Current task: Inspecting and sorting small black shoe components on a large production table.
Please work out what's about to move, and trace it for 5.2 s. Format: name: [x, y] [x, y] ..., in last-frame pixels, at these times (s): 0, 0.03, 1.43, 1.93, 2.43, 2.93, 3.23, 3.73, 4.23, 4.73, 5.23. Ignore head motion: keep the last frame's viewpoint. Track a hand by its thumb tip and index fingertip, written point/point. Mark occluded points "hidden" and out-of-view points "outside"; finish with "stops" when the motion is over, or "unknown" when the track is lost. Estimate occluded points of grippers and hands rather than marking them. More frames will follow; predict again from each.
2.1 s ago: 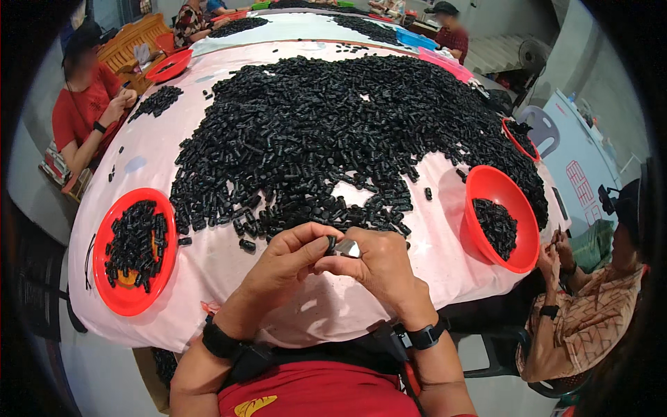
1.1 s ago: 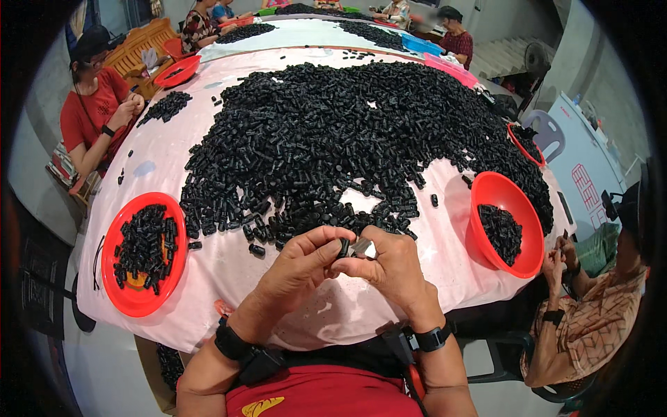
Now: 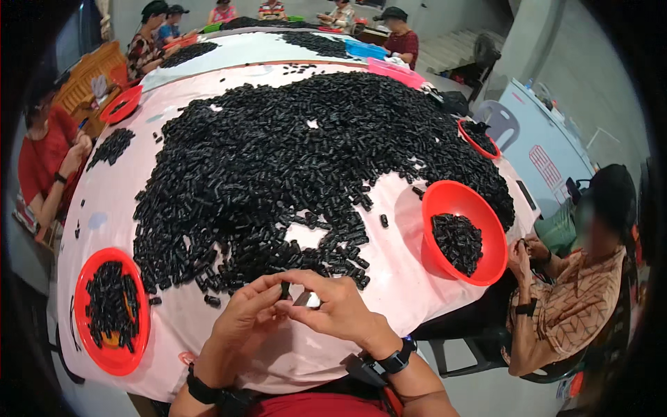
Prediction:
small metal trimming blade: [307, 299] [308, 298] [326, 282] [324, 284] [322, 285] [322, 285] [331, 287] [335, 281] [322, 284] stops
small black shoe component: [285, 290] [286, 287] [308, 288] [307, 290] [306, 289] [306, 288] [297, 286] [299, 274] [304, 288] stops
left hand: [279, 285]/[291, 277] [279, 284]/[290, 277] [297, 286]/[313, 273] [297, 289]/[311, 276] [298, 288]/[310, 276] [297, 289]/[310, 276] [287, 284]/[299, 272] [288, 278]/[298, 268] [296, 289]/[311, 279] [295, 288]/[312, 278] [296, 285]/[310, 273]
right hand: [287, 306]/[286, 275] [286, 307]/[286, 275] [296, 313]/[323, 285] [295, 310]/[325, 286] [294, 310]/[320, 287] [294, 309]/[323, 289] [298, 298]/[310, 276] [306, 284]/[309, 273] [294, 307]/[316, 284] stops

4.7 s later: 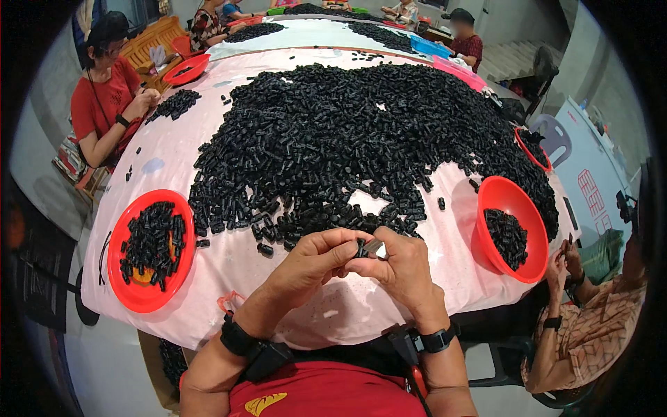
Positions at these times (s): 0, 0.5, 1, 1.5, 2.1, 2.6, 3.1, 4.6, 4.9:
small metal trimming blade: [376, 248] [375, 247] [372, 249] [382, 249] [414, 226] [380, 248] [392, 251] [371, 256] [371, 256]
small black shoe component: [361, 248] [359, 247] [356, 246] [353, 241] [153, 203] hidden hidden hidden hidden
left hand: [352, 245]/[369, 240] [353, 243]/[367, 236] [352, 242]/[366, 235] [344, 241]/[353, 229] [144, 202]/[152, 199] [262, 207]/[279, 205] [349, 247]/[359, 242] stops
right hand: [347, 267]/[369, 249] [347, 264]/[368, 249] [347, 263]/[366, 248] [351, 249]/[355, 236] [397, 226]/[399, 232] [370, 256]/[375, 243] [363, 251]/[362, 240] [344, 276]/[369, 255] [344, 275]/[368, 257]

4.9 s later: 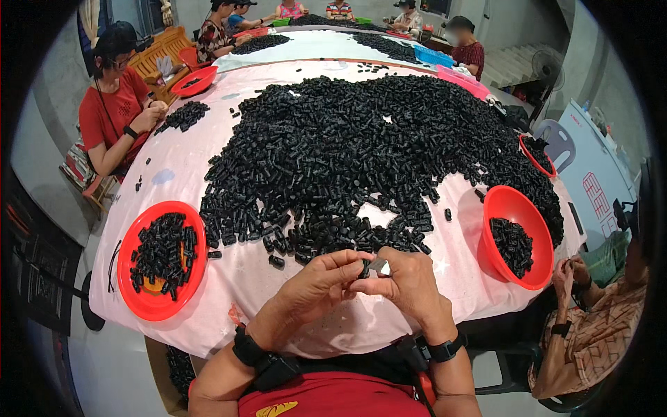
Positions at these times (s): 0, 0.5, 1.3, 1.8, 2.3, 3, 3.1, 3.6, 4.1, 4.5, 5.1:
small metal trimming blade: [380, 267] [388, 272] [399, 264] [397, 261] [390, 267] [383, 264] stops
small black shoe component: [364, 268] [357, 259] [366, 266] [362, 255] [358, 254] [364, 264] stops
left hand: [358, 263]/[371, 257] [351, 256]/[363, 246] [359, 265]/[367, 264] [350, 251]/[361, 247] [351, 253]/[363, 246] [357, 260]/[373, 253] stops
right hand: [354, 286]/[377, 268] [358, 275]/[371, 262] [368, 266]/[368, 252] [370, 258]/[371, 251] [363, 268]/[371, 263] [354, 283]/[379, 262] stops

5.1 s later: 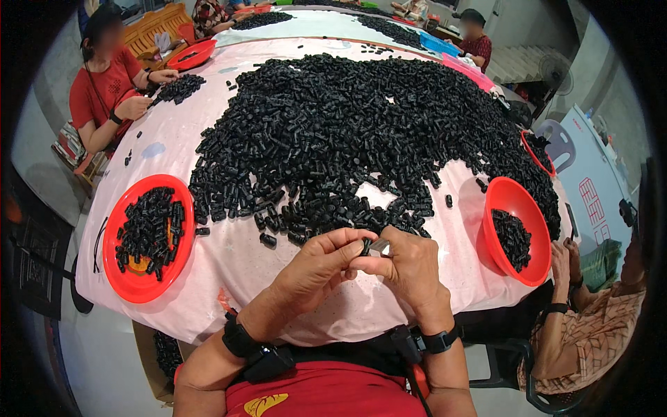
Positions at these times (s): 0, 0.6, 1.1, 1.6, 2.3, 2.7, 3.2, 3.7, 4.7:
small metal trimming blade: [380, 246] [380, 245] [391, 247] [401, 243] [384, 249] stops
small black shoe component: [365, 247] [364, 246] [362, 242] [363, 232] [365, 250] stops
left hand: [359, 243]/[371, 235] [358, 243]/[370, 235] [352, 242]/[362, 232] [354, 235]/[363, 225] [357, 244]/[370, 241] stops
right hand: [353, 265]/[379, 249] [352, 265]/[378, 249] [363, 246]/[367, 233] [373, 237]/[372, 231] [353, 269]/[378, 247] [351, 272]/[380, 252] stops

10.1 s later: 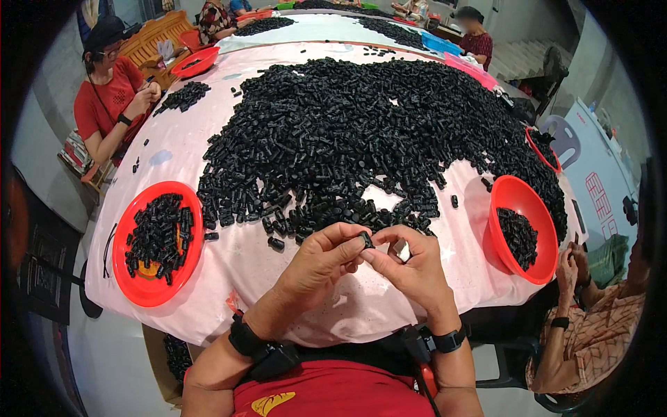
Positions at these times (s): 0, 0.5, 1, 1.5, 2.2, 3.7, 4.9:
small metal trimming blade: [400, 249] [412, 248] [412, 247] [414, 246] [389, 252] [408, 247] [413, 234]
small black shoe component: [367, 241] [373, 244] [376, 242] [368, 248] [372, 253] [371, 259] hidden
left hand: [357, 237]/[367, 231] [358, 240]/[372, 236] [360, 245]/[368, 236] [362, 244]/[373, 236] [365, 250]/[381, 239] [365, 250]/[373, 239] unknown
right hand: [367, 255]/[373, 242] [376, 253]/[377, 234] [373, 250]/[372, 230] [376, 247]/[387, 240] [356, 276]/[383, 253] [369, 248]/[370, 241] [399, 244]/[412, 229]

